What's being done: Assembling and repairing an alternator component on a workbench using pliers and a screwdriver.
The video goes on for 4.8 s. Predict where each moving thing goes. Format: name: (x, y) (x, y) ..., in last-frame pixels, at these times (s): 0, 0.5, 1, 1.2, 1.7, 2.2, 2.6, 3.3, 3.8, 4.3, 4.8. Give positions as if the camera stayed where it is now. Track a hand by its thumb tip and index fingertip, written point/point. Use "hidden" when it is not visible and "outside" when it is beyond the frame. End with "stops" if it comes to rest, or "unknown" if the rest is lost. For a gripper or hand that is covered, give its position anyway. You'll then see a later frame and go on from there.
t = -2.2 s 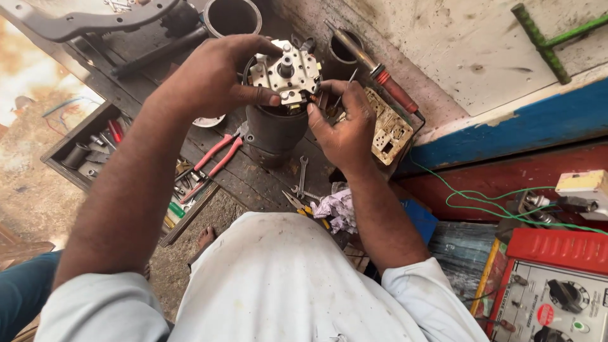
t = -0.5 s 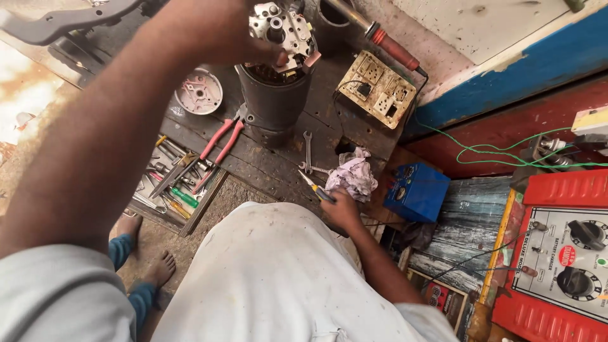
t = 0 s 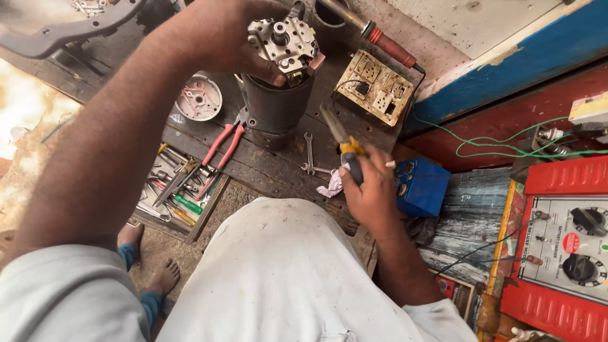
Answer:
yellow-handled needle-nose pliers: (347, 144) (335, 120) (338, 115) (343, 114) (344, 112) (333, 123) (332, 130) (330, 172) (321, 178) stops
left hand: (275, 83)/(283, 10) (283, 87)/(287, 9) (272, 79)/(290, 11) (273, 80)/(291, 11) (276, 79)/(290, 13) (275, 79)/(286, 11) (275, 78)/(284, 12) (279, 89)/(279, 3) (274, 90)/(272, 8) (277, 91)/(269, 6) (279, 91)/(267, 5)
right hand: (340, 172)/(349, 160) (336, 151)/(349, 137) (344, 148)/(360, 132) (350, 142)/(366, 127) (354, 145)/(367, 126) (332, 154)/(348, 143) (329, 161)/(346, 158) (331, 169)/(340, 162) (309, 73)/(311, 80) (301, 92)/(312, 72) (300, 96)/(307, 82)

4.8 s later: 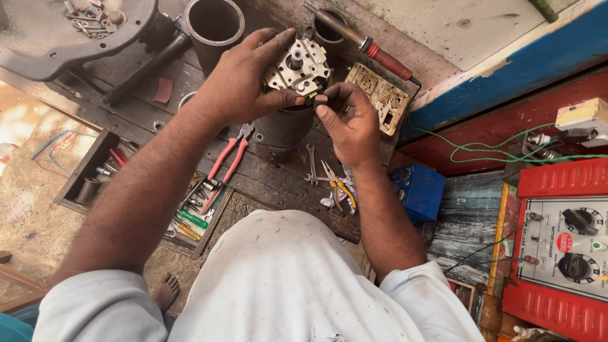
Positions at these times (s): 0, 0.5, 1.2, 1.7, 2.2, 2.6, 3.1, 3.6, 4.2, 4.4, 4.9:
silver brush holder plate: (298, 68) (299, 69) (299, 72) (301, 76) (302, 75) (303, 77) (300, 75) (301, 73) (298, 75) (294, 74) (283, 73)
left hand: (299, 105)/(290, 25) (303, 108)/(290, 28) (303, 114)/(291, 32) (304, 115)/(293, 35) (304, 117)/(294, 36) (307, 117)/(295, 35) (306, 119)/(293, 37) (304, 117)/(290, 36) (302, 116)/(293, 40) (301, 113)/(289, 40) (282, 113)/(272, 42)
right hand: (318, 109)/(325, 95) (315, 108)/(325, 102) (313, 111)/(326, 104) (315, 116)/(323, 108) (315, 113)/(327, 108) (317, 113)/(329, 111) (317, 114)/(327, 107) (315, 111)/(325, 106) (316, 110)/(326, 111) (316, 108)/(330, 89) (305, 100)/(304, 61)

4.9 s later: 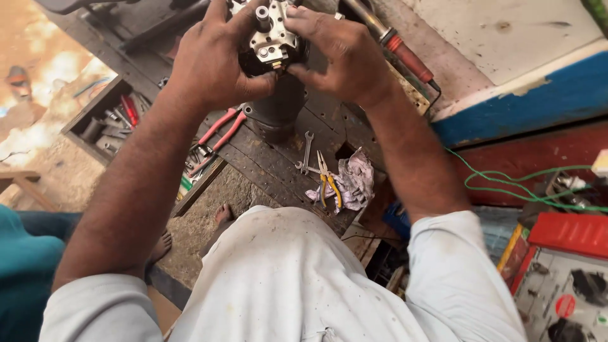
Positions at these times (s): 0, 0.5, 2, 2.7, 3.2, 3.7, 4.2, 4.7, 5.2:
silver brush holder plate: (269, 34) (265, 36) (260, 33) (264, 39) (270, 36) (293, 34) (306, 38) (297, 44) (295, 43)
left hand: (265, 81)/outside (263, 84)/outside (257, 81)/outside (274, 83)/(260, 1) (261, 59)/outside (286, 43)/outside (293, 40)/outside (292, 39)/(299, 1) (292, 35)/(291, 5)
right hand: (290, 70)/(290, 21) (286, 67)/(280, 43) (289, 74)/(288, 16) (291, 81)/(289, 27) (303, 53)/(303, 24) (299, 104)/(301, 81) (314, 96)/(314, 79) (319, 92)/(316, 74) (338, 89)/(318, 69)

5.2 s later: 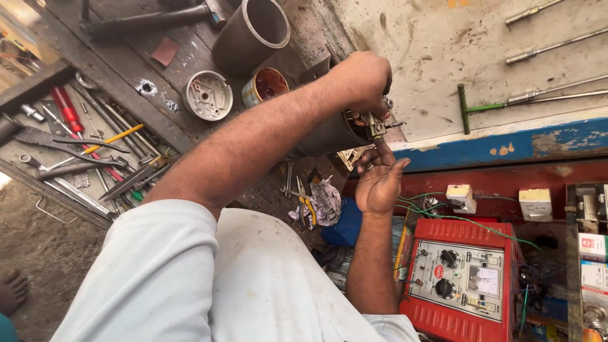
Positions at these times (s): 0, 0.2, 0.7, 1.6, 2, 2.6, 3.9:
silver brush holder plate: (376, 122) (376, 121) (368, 118) (359, 118) (366, 118) (365, 114) (360, 122)
left hand: (381, 119)/(376, 97) (382, 118)/(371, 97) (372, 112)/(359, 97) (367, 115)/(356, 94) (369, 117)/(355, 96) (372, 108)/(354, 95) (370, 124)/(358, 100)
right hand: (410, 160)/(374, 136) (379, 156)/(373, 139) (346, 148)/(367, 129) (352, 158)/(362, 127) (361, 156)/(369, 125) (364, 150)/(371, 122) (366, 156)/(370, 123)

